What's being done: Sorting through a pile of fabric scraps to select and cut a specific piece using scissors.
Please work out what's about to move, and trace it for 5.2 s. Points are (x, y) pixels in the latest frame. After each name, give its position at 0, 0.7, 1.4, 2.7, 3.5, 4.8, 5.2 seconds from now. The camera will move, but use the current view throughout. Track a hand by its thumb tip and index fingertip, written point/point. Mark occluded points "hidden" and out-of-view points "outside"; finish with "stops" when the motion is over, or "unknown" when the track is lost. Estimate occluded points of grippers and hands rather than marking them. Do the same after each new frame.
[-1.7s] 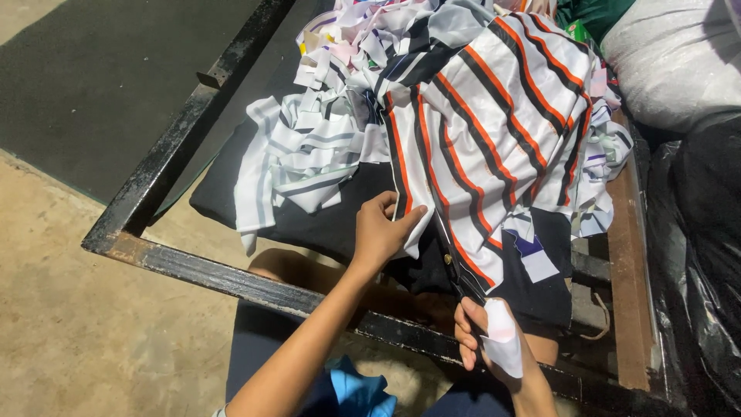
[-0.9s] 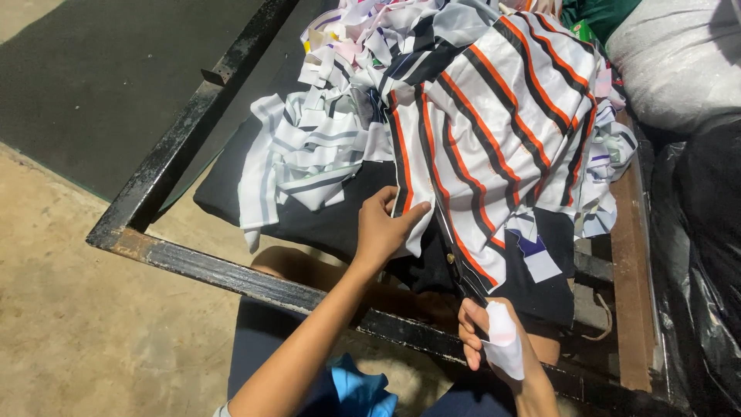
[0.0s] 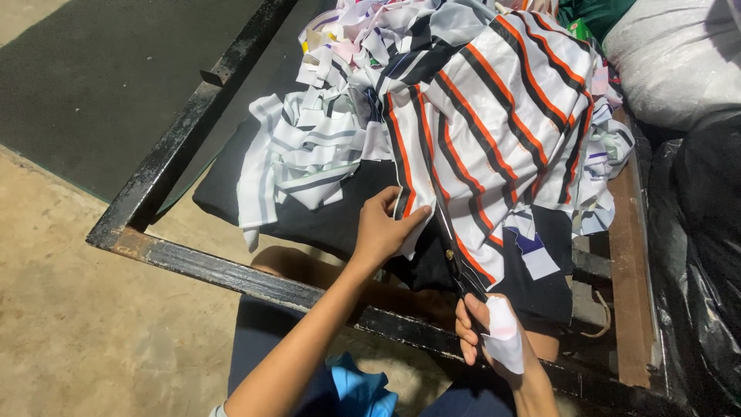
left hand: (428, 208)/(418, 203) (426, 203)/(417, 201) (422, 191)/(397, 209) (429, 199)/(409, 211) (423, 193)/(410, 205) (429, 198)/(418, 206) (429, 199)/(420, 206)

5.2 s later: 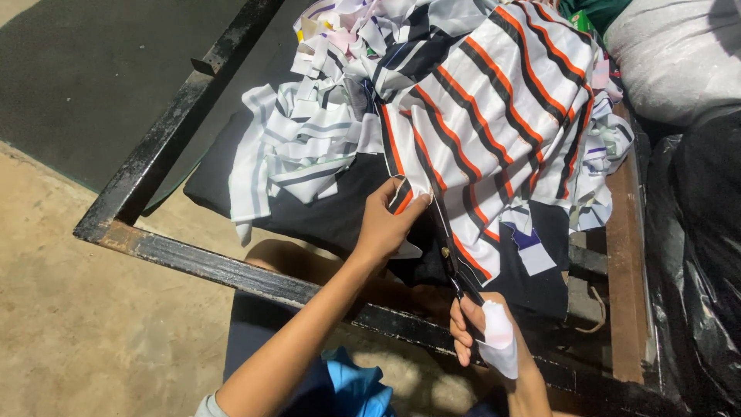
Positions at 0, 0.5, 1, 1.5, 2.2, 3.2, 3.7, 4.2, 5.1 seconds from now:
black metal scissors: (447, 255) (445, 253) (446, 254) (446, 253) (492, 307) (533, 200) (488, 219) (488, 151) (510, 154)
white fabric with orange and black stripes: (490, 133) (488, 132) (488, 133) (487, 133) (497, 133) (504, 134) (499, 132) (502, 136) (513, 134)
left hand: (426, 194)/(417, 201) (427, 195)/(414, 204) (425, 196)/(416, 202) (426, 199)/(421, 202) (392, 187)/(381, 193) (427, 156)/(437, 83) (424, 226)/(438, 167) (421, 155)/(408, 137) (446, 94)/(438, 43)
right hand: (460, 296)/(463, 331) (460, 299)/(461, 329) (465, 296)/(462, 330) (464, 295)/(464, 330) (595, 385)/(533, 394) (504, 235)/(499, 252) (485, 267)/(515, 290) (462, 193)/(464, 209) (482, 188)/(467, 203)

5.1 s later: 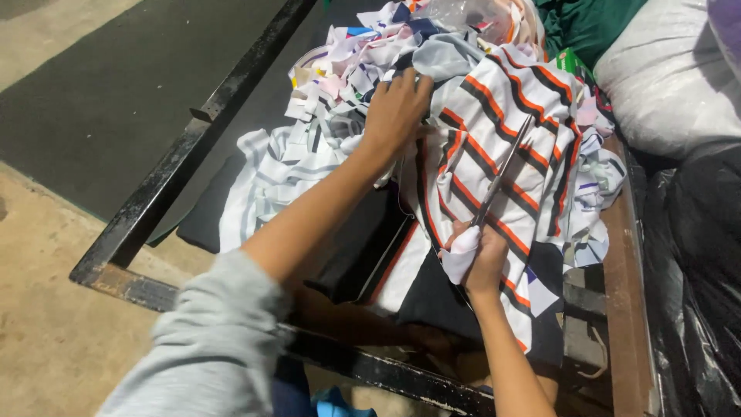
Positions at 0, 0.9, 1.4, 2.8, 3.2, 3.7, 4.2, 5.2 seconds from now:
black metal scissors: (491, 195) (491, 193) (484, 209) (448, 301) (441, 297) stops
white fabric with orange and black stripes: (496, 174) (491, 177) (490, 177) (477, 195) (474, 191) stops
left hand: (433, 133)/(421, 88) (415, 242)/(417, 214) (421, 248)/(423, 190) (403, 256)/(388, 192) (404, 257)/(395, 194) (404, 258)/(394, 193) stops
right hand: (465, 228)/(450, 244) (456, 218)/(454, 239) (457, 236)/(465, 261) (461, 339)/(499, 357) (450, 342)/(491, 363) (451, 341)/(488, 374) (445, 334)/(485, 361) (466, 334)/(488, 349)

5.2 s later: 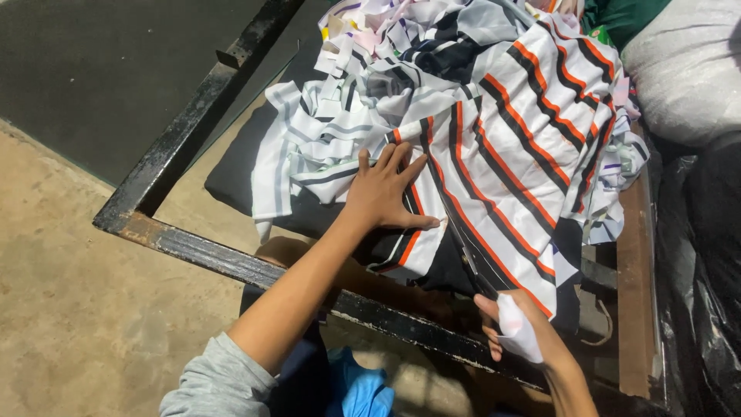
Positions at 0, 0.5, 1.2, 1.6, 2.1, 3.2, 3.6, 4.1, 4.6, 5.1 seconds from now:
black metal scissors: (467, 259) (458, 248) (455, 249) (453, 241) (450, 234) (446, 223) (444, 219) (440, 214) (438, 209) (435, 202)
right hand: (492, 299)/(513, 313) (459, 283)/(503, 304) (456, 284)/(490, 315) (458, 271)/(475, 307) (456, 264)/(459, 297) (448, 251)/(456, 285) (450, 247)/(458, 280) (442, 240)/(452, 272) (436, 233)/(446, 268) (436, 229)/(448, 262)

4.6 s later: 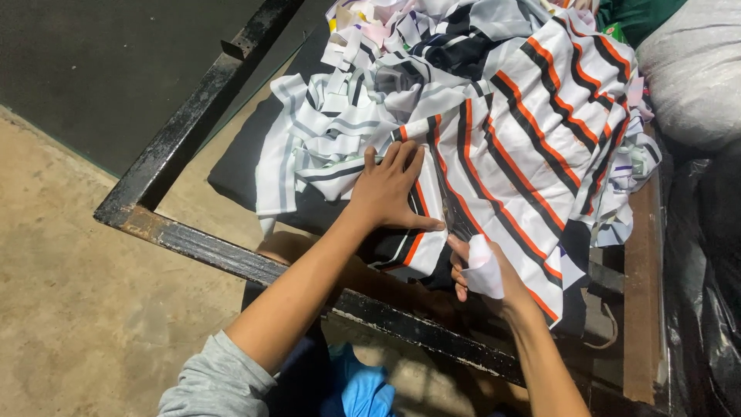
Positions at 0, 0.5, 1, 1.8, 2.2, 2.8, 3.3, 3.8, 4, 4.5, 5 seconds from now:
black metal scissors: (446, 208) (443, 202) (443, 202) (518, 184) (540, 224) (476, 247) (466, 238) stops
left hand: (446, 230)/(422, 150) (446, 232)/(422, 151) (443, 232)/(422, 152) (438, 196)/(448, 171) (441, 190)/(428, 153) (440, 214)/(411, 144) (442, 222)/(406, 152) stops
right hand: (443, 233)/(453, 268) (443, 229)/(455, 263) (447, 232)/(455, 268) (500, 211)/(502, 240) (539, 257)/(536, 276) (487, 278)/(506, 307) (469, 269)/(493, 307) (472, 272)/(497, 305) (472, 271)/(493, 304) (474, 273)/(497, 302) (468, 275)/(495, 309)

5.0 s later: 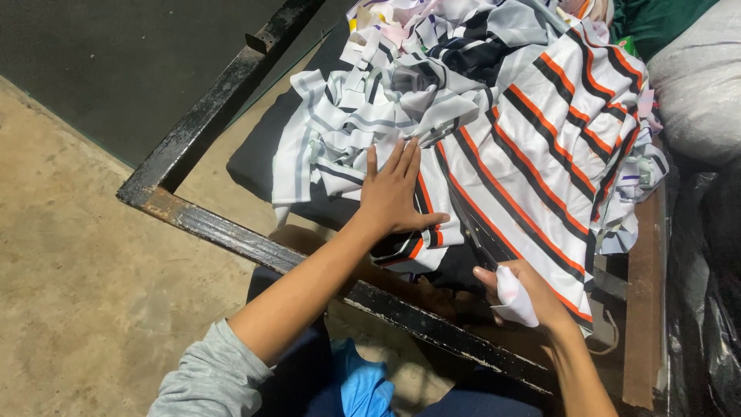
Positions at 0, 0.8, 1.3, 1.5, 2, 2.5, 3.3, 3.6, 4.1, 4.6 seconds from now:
black metal scissors: (472, 237) (465, 228) (462, 226) (461, 225) (480, 232) (486, 240) (516, 268) (530, 273) (525, 179) (547, 184)
left hand: (449, 219)/(417, 151) (447, 220)/(416, 152) (448, 220)/(418, 151) (448, 220)/(417, 152) (444, 191)/(448, 164) (448, 206)/(448, 159) (459, 214)/(475, 192) (466, 216)/(483, 161) (439, 218)/(437, 203) (467, 161)/(475, 156)
right hand: (474, 272)/(500, 306) (469, 261)/(490, 296) (460, 269)/(480, 295) (462, 267)/(478, 295) (496, 260)/(498, 281) (495, 278)/(505, 303) (535, 302)/(562, 326) (576, 328)/(567, 340) (506, 211)/(508, 237) (524, 219)/(528, 242)

